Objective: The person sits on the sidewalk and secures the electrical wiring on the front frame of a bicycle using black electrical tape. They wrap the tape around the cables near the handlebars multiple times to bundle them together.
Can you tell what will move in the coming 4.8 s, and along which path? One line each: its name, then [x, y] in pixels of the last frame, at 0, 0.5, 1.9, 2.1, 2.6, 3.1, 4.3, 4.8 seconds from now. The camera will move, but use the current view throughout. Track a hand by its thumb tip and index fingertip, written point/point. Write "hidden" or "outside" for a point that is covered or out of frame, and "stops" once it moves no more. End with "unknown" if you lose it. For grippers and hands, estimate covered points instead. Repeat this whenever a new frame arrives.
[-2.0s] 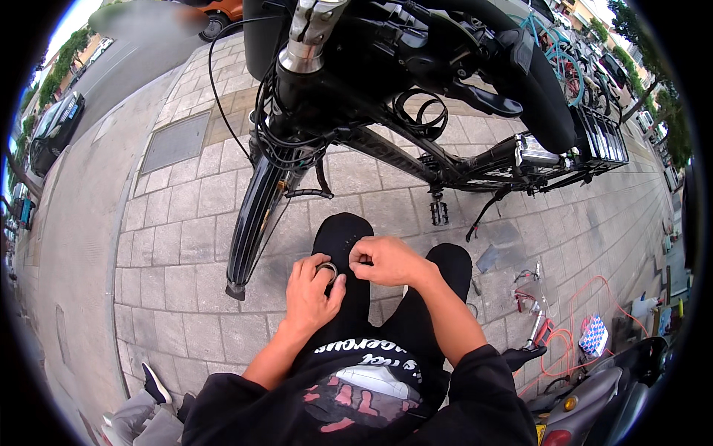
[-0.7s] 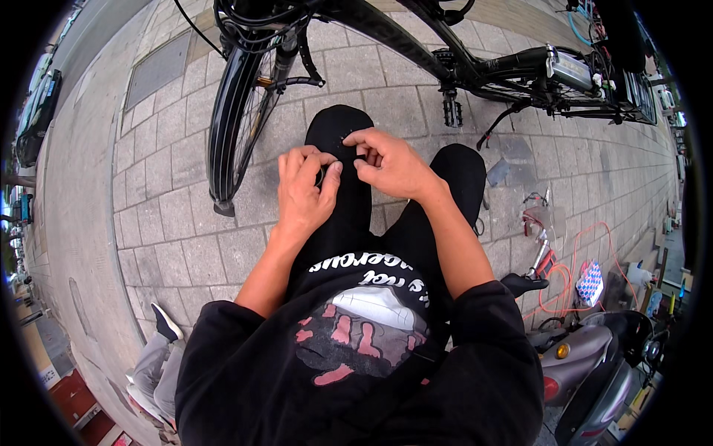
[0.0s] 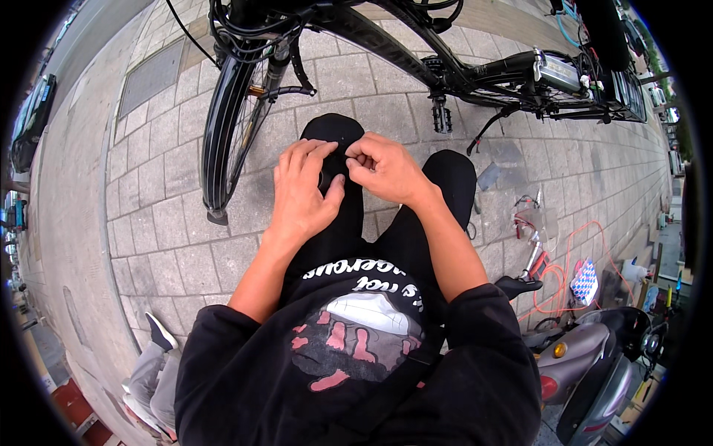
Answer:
roll of black electrical tape: [324, 178] hidden [337, 170] [331, 167] [333, 166] [335, 165] hidden hidden
short piece of black tape: hidden hidden hidden hidden [358, 154] [353, 159] [388, 119] [367, 129]
left hand: [338, 177]/[332, 146] [343, 166]/[341, 146] [343, 163]/[344, 150] [340, 168]/[344, 150] [350, 166]/[349, 151] [347, 166]/[343, 159] [345, 169]/[343, 122] [358, 148]/[354, 131]
right hand: [352, 165]/[353, 159] [362, 161]/[362, 154] [367, 156]/[370, 150] [372, 156]/[377, 149] [370, 160]/[374, 153] [361, 160]/[364, 155] [390, 127]/[385, 118] [374, 148]/[361, 127]

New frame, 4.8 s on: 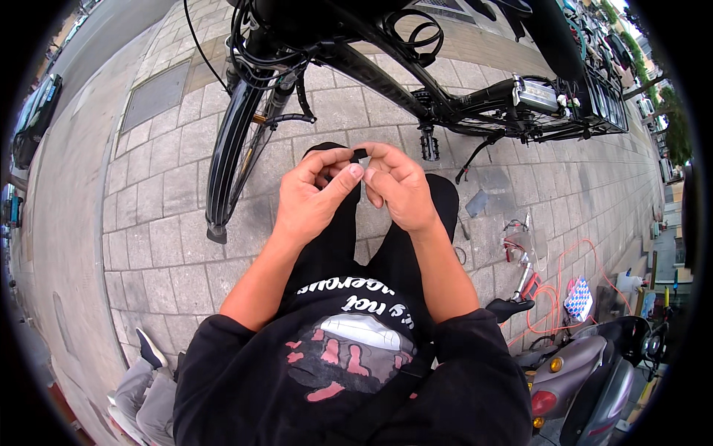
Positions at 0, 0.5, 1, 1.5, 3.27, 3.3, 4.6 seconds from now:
short piece of black tape: [360, 154] [346, 166] [349, 159] [315, 65] [310, 75] stops
bundle of black electrical wires: [267, 76] [267, 76] [267, 76] [295, 68] [302, 82] [303, 82] [304, 74]
left hand: [351, 170]/[348, 156] [344, 175]/[338, 171] [343, 172]/[338, 158] [297, 78]/[285, 60] [309, 87]/[304, 79] [308, 87]/[304, 79] [306, 82]/[301, 78]
right hand: [366, 170]/[354, 152] [378, 160]/[372, 136] [360, 165]/[362, 157] [334, 75]/[335, 67] [330, 68]/[332, 60] [330, 69]/[333, 61] [330, 78]/[316, 64]

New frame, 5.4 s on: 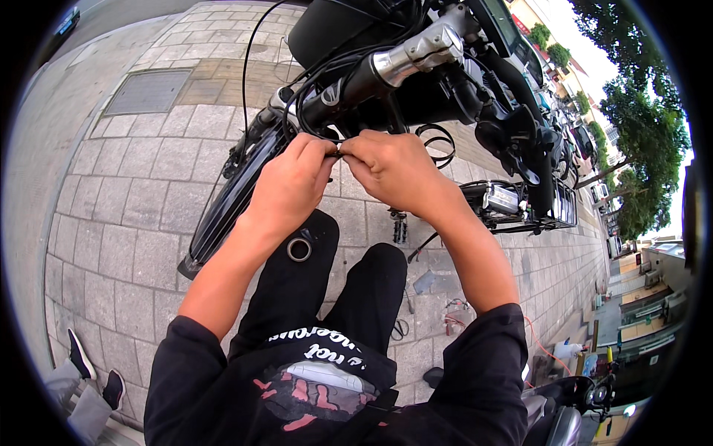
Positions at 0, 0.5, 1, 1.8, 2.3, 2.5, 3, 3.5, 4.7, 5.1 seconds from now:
black spiral cable wrap: hidden hidden hidden [336, 153] [332, 174] [374, 175] [421, 137] [417, 149] [394, 160] [382, 174]
bundle of black electrical wires: [336, 151] [339, 152] [335, 154] [316, 158] [321, 141] [325, 149] [339, 137] [316, 148] stops
left hand: [329, 160]/[329, 148] [332, 157]/[333, 147] [330, 161]/[330, 151] [329, 162]/[325, 146] [317, 150]/[309, 137] [331, 164]/[319, 144] [336, 150]/[332, 143] [307, 158]/[307, 144] [314, 185]/[310, 170] [308, 261]/[294, 241]
right hand: [352, 160]/[351, 156] [350, 159]/[356, 150] [355, 158]/[355, 155] [323, 175]/[330, 157] [325, 191]/[319, 186] [368, 189]/[361, 180] [429, 129]/[417, 124] [418, 158]/[408, 156] [392, 168]/[393, 162] [378, 185]/[385, 171]

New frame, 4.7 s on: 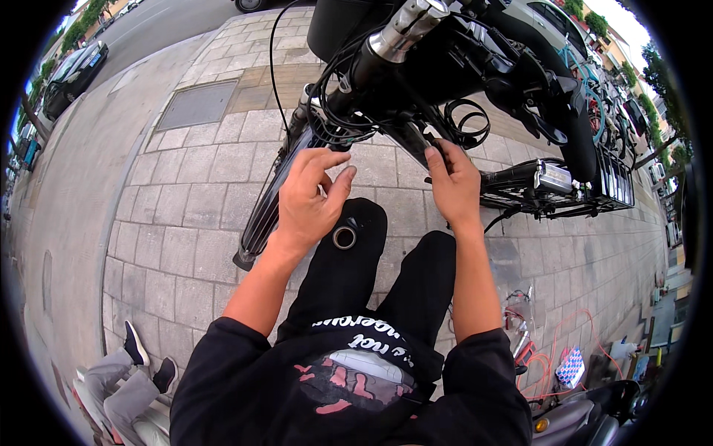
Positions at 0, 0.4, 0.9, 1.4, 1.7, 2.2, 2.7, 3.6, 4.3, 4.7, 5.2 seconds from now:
roll of black electrical tape: [344, 236] [348, 241] [333, 241] [335, 257] [339, 259] [337, 231] [382, 192] [351, 194] [355, 188] [360, 190] [349, 189]
black spiral cable wrap: [427, 140] [412, 156] [344, 180] stops
bundle of black electrical wires: [341, 133] [341, 133] [341, 133] [341, 133] [341, 133] [341, 133] [355, 135] [342, 142] [337, 146] [351, 143] [350, 142]
left hand: [351, 172]/[345, 158] [354, 248]/[340, 229] [338, 259]/[335, 247] [342, 273]/[335, 263] [342, 273]/[336, 268] [303, 204]/[298, 195] [345, 150]/[347, 128] [330, 147]/[343, 137] [337, 158]/[343, 134] [342, 153]/[344, 138] [340, 143]/[343, 134]
right hand: [431, 151]/[433, 144] [418, 169]/[426, 154] [371, 247]/[375, 236] [360, 240]/[358, 243] [353, 243]/[352, 240] [331, 194]/[323, 195] [378, 156]/[376, 158] [341, 162]/[335, 156] [349, 156]/[345, 137] [354, 153]/[363, 128] [349, 153]/[345, 153]

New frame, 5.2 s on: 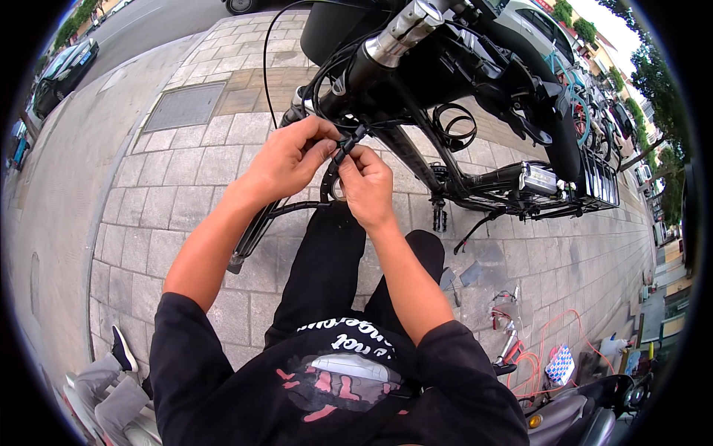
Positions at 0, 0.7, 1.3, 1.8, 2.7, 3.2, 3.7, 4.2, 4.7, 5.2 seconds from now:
roll of black electrical tape: [338, 190] [326, 189] hidden hidden hidden hidden hidden hidden [344, 138] [345, 139]
black spiral cable wrap: [328, 181] [328, 181] [328, 181] [328, 181] [328, 181] [355, 197] [385, 147] [383, 213] stops
bundle of black electrical wires: [339, 144] [322, 145] [325, 139] [318, 137] [333, 135] [341, 143] [351, 149] [347, 145] [351, 148] [343, 151]
left hand: [330, 144]/[333, 136] [314, 154]/[321, 143] [310, 136]/[315, 135] [309, 145]/[310, 136] [334, 146]/[325, 120] [333, 160]/[325, 160] [331, 135]/[340, 141] [330, 144]/[333, 142] [332, 146]/[337, 137] [331, 144]/[337, 133]
right hand: [338, 155]/[334, 155] [327, 155]/[323, 157] [320, 147]/[317, 152] [320, 145]/[316, 134] [356, 167]/[367, 152] [364, 153]/[361, 164] [378, 153]/[383, 149] [371, 137]/[364, 119] [367, 138]/[374, 134] [354, 132]/[372, 145]

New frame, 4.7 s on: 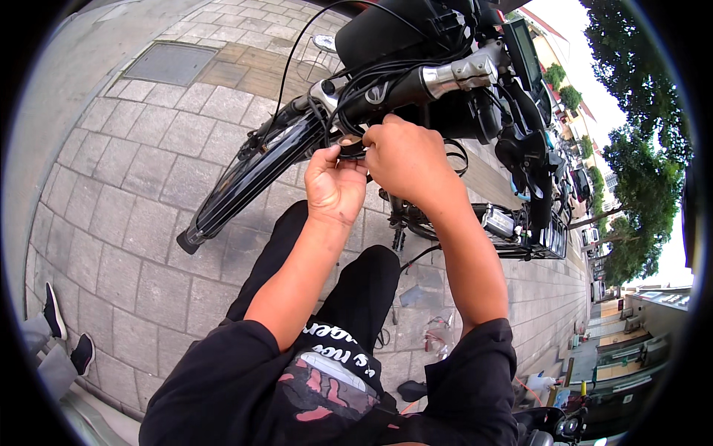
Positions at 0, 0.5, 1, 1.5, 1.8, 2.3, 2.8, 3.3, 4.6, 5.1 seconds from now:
roll of black electrical tape: [352, 143] [349, 143] [352, 145] [375, 171] [352, 171] [352, 164] [354, 159] [365, 161] [340, 120] [352, 151]
left hand: [334, 147]/[339, 139] [333, 144]/[342, 135] [332, 140]/[342, 131] [335, 140]/[337, 141] [334, 147]/[325, 136] [338, 158]/[344, 150] [341, 148]/[345, 142] [343, 156]/[339, 148] [343, 142]/[332, 120] [339, 166]/[337, 165]
right hand: [375, 149]/[380, 147] [363, 140]/[373, 156] [361, 142]/[371, 154] [370, 179]/[374, 173] [355, 179]/[357, 176] [350, 170]/[344, 173] [354, 165]/[348, 170] [350, 152]/[352, 144] [345, 151]/[344, 143] [350, 168]/[352, 156]

